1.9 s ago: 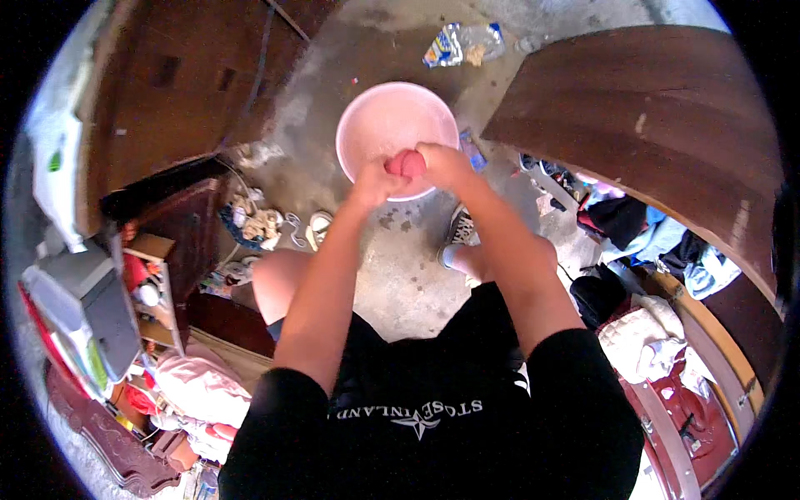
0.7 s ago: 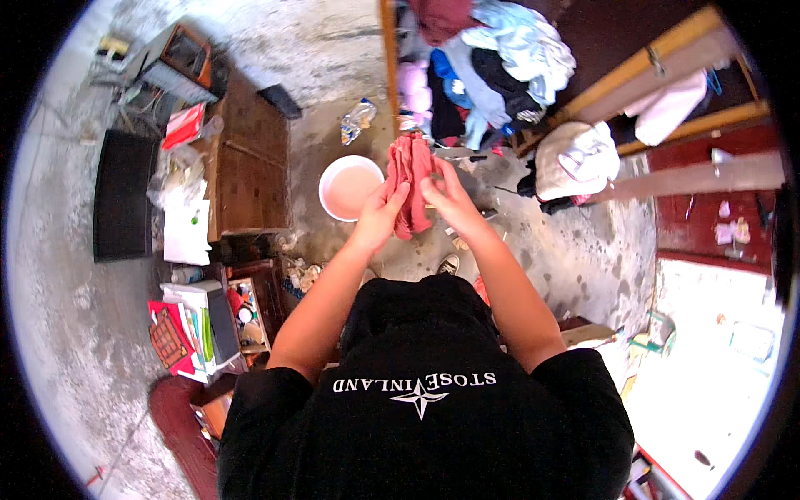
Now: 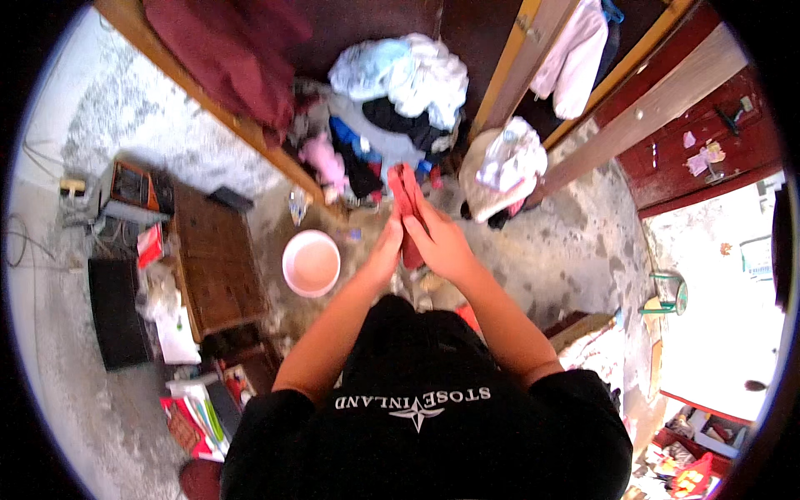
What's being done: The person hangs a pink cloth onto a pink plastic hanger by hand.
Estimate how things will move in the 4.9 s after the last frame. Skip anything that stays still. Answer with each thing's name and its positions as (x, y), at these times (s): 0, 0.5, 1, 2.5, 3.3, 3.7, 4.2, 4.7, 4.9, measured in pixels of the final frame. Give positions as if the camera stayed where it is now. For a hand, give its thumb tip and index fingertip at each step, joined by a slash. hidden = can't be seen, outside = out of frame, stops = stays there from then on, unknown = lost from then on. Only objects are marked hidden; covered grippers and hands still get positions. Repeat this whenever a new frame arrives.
pink cloth: (405, 206) (472, 116) (496, 112) (501, 126) (425, 143) (434, 156) (497, 136) (468, 147) (469, 144)
pink plastic hanger: hidden outside hidden outside (368, 140) (387, 141) (388, 128) (426, 128) (428, 124)
left hand: (391, 216)/(410, 197) (462, 117)/(461, 105) unknown
right hand: (408, 220)/(416, 191) (468, 120)/(482, 101) (504, 93)/(496, 89) (508, 103)/(487, 98) (452, 160)/(432, 131) (455, 172)/(439, 143) (495, 129)/(490, 113) (462, 148)/(459, 129) (462, 146)/(461, 127)

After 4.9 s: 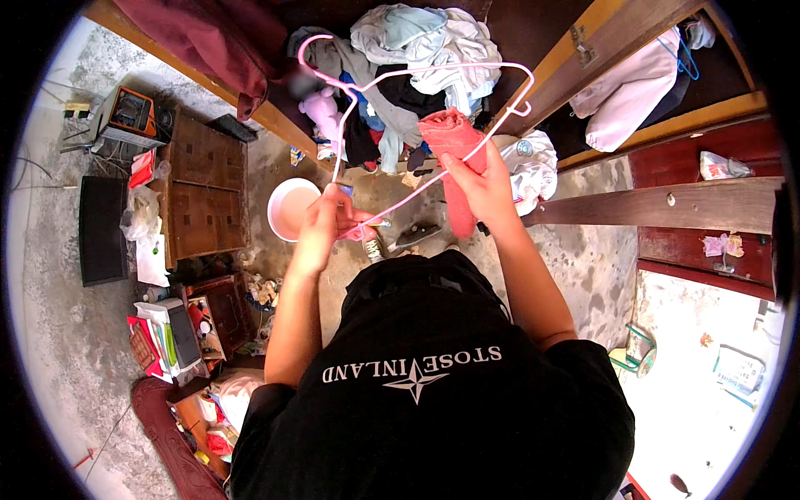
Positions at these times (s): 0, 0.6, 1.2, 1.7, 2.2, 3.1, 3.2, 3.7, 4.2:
pink cloth: (458, 157) (498, 153) (413, 120) (444, 104) (411, 120) (440, 120) (421, 121) (486, 119) (469, 142)
pink plastic hanger: (412, 125) (378, 145) (410, 159) (414, 167) (411, 155) (414, 173) (417, 172) (414, 161) (418, 149)
left hand: (333, 185)/(350, 207) (328, 189)/(358, 220) (364, 185)/(368, 237) (367, 192)/(379, 247) (375, 200)/(381, 240) (377, 201)/(371, 225) (380, 197)/(372, 221) (365, 216)/(359, 241) (392, 222)/(373, 222)
right hand: (447, 159)/(455, 136) (498, 139)/(505, 123) (434, 159)/(419, 115) (457, 133)/(451, 90) (426, 157)/(413, 112) (452, 149)/(447, 104) (432, 160)/(424, 115) (488, 135)/(494, 100) (465, 128)/(460, 120)

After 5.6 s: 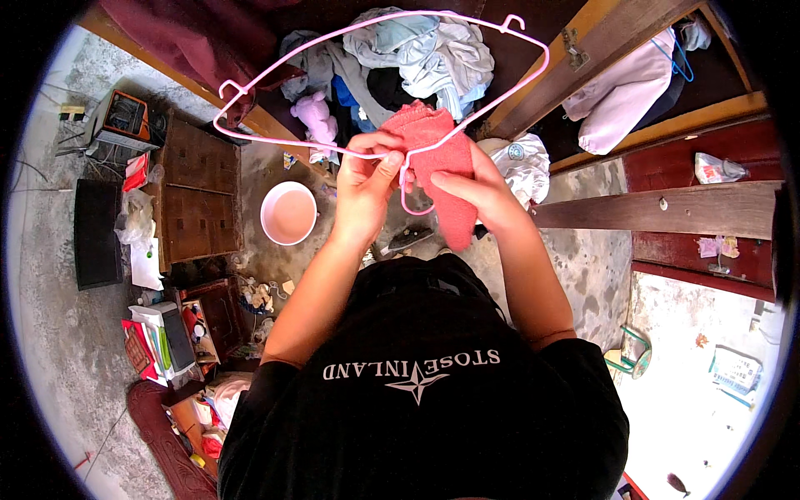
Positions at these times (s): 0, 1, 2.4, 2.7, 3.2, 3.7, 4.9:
pink cloth: (440, 162) (504, 146) (437, 164) (454, 161) (524, 165) (501, 165) (500, 180)
pink plastic hanger: (390, 90) (367, 121) (395, 89) (398, 87) (367, 102) (375, 106) (374, 125)
left hand: (397, 154)/(394, 142) (358, 172)/(348, 154) (396, 167)/(405, 191) (400, 165)/(403, 190) (349, 169)/(353, 191) (347, 176)/(352, 200) (346, 182)/(350, 209)
right hand: (438, 172)/(428, 137) (511, 155)/(503, 121) (444, 150)/(429, 143) (447, 171)/(440, 150) (527, 168)/(519, 142) (490, 188)/(483, 159) (494, 195)/(490, 160)

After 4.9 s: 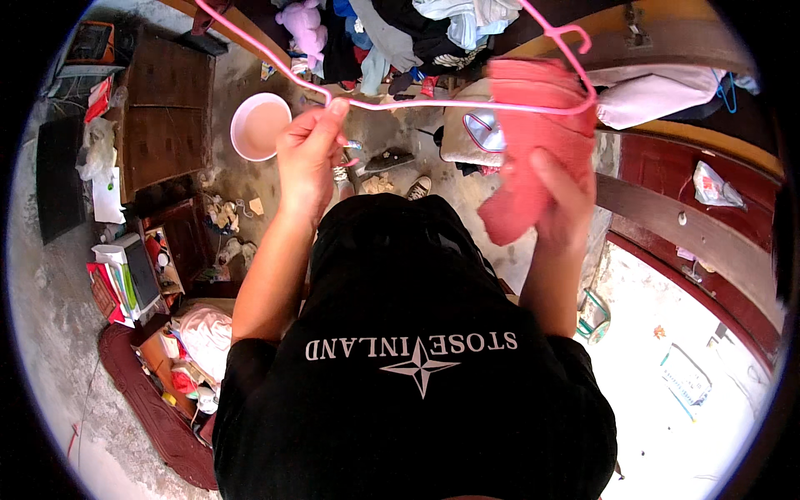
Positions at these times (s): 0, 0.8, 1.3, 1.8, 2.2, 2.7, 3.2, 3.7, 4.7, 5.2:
pink cloth: (538, 140) (472, 127) (440, 132) (440, 131) (538, 160) (476, 147) (451, 153) (431, 139) (442, 133) (535, 162)
pink plastic hanger: (388, 37) (421, 52) (384, 75) (419, 58) (372, 56) (425, 66) (456, 79) (423, 49) (443, 60) (390, 59)
left hand: (338, 102)/(339, 135) (376, 118)/(370, 149) (415, 152)/(407, 173) (416, 141)/(415, 152) (356, 121)/(354, 139) (419, 150)/(417, 161) (411, 141)/(402, 162) (411, 124)/(404, 147) (418, 126)/(409, 152) (355, 111)/(347, 134)
right hand: (527, 157)/(528, 113) (459, 151)/(450, 117) (442, 153)/(431, 129) (443, 170)/(431, 129) (536, 178)/(538, 128) (461, 187)/(451, 162) (454, 186)/(446, 162) (420, 165)/(409, 147) (433, 162)/(423, 143) (545, 175)/(526, 142)

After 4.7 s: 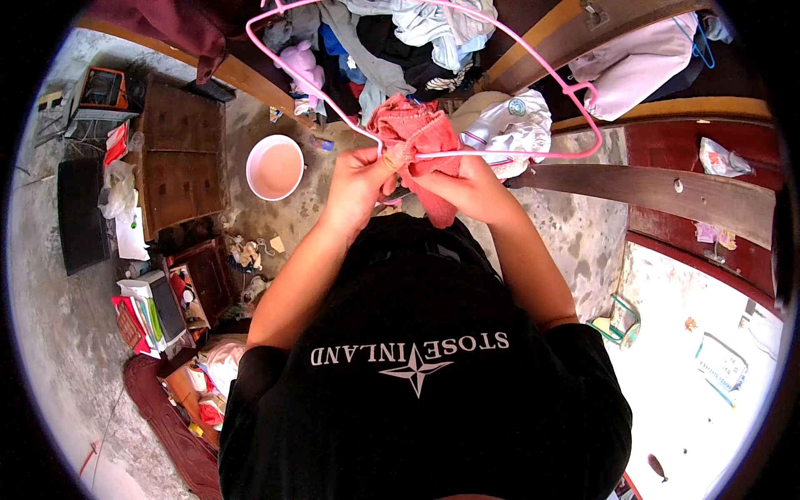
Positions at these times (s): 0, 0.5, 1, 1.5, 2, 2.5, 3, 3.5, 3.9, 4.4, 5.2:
pink cloth: (421, 147) (511, 158) (495, 166) (497, 164) (484, 154) (481, 158) (490, 132) (491, 104) (464, 95) (437, 127) (421, 157)
pink plastic hanger: (412, 81) (369, 89) (379, 82) (398, 86) (396, 77) (391, 88) (423, 127) (411, 84) (395, 77) (369, 77) (358, 71)
left hand: (400, 145)/(397, 171) (345, 140)/(342, 163) (332, 123)/(328, 142) (346, 110)/(342, 121) (343, 101)/(339, 115) (345, 106)/(340, 119) (372, 129)/(360, 136) (355, 82)/(340, 79) (340, 72)/(301, 53) (313, 62)/(294, 59) (287, 65)/(277, 56)
right hand: (416, 176)/(406, 160) (522, 169)/(501, 142) (507, 158)/(485, 152) (508, 117)/(473, 130) (491, 110)/(462, 121) (483, 113)/(458, 125) (489, 85)/(468, 95) (480, 83)/(476, 80) (455, 88)/(458, 78) (442, 110)/(425, 106) (421, 122)/(411, 145)

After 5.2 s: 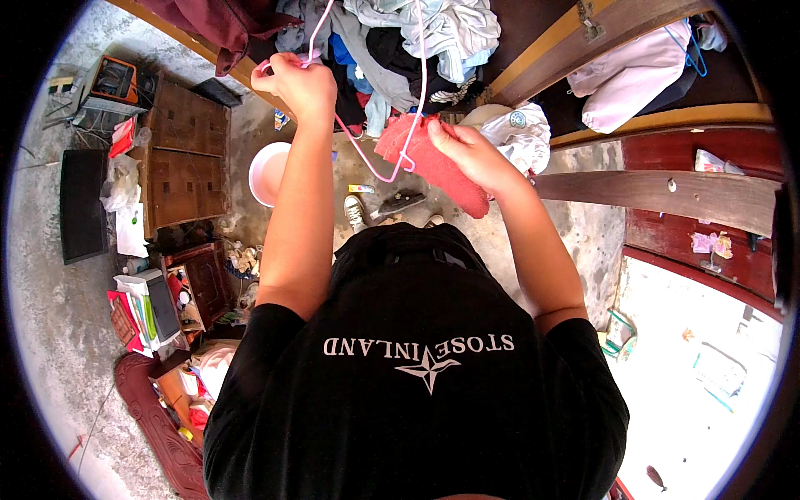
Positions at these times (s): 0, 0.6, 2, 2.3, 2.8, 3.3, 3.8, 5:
pink cloth: (429, 160) (461, 119) (392, 182) (392, 181) (442, 123) (467, 119) (430, 149) (436, 156)
pink plastic hanger: (370, 77) (383, 98) (339, 87) (349, 90) (380, 109) (359, 140) (354, 140) (406, 46)
left hand: (303, 68)/(294, 58) (315, 87)/(311, 72) (302, 61)/(297, 65) (294, 71)/(289, 68) (330, 91)/(323, 81) (320, 97)/(313, 90) (333, 81)/(332, 64) (368, 67)/(379, 85)
right hand: (430, 125)/(419, 149) (480, 75)/(448, 100) (386, 159)/(383, 177) (388, 142)/(374, 159) (462, 79)/(429, 104) (463, 82)/(444, 90) (419, 157)/(414, 150) (425, 158)/(417, 146)

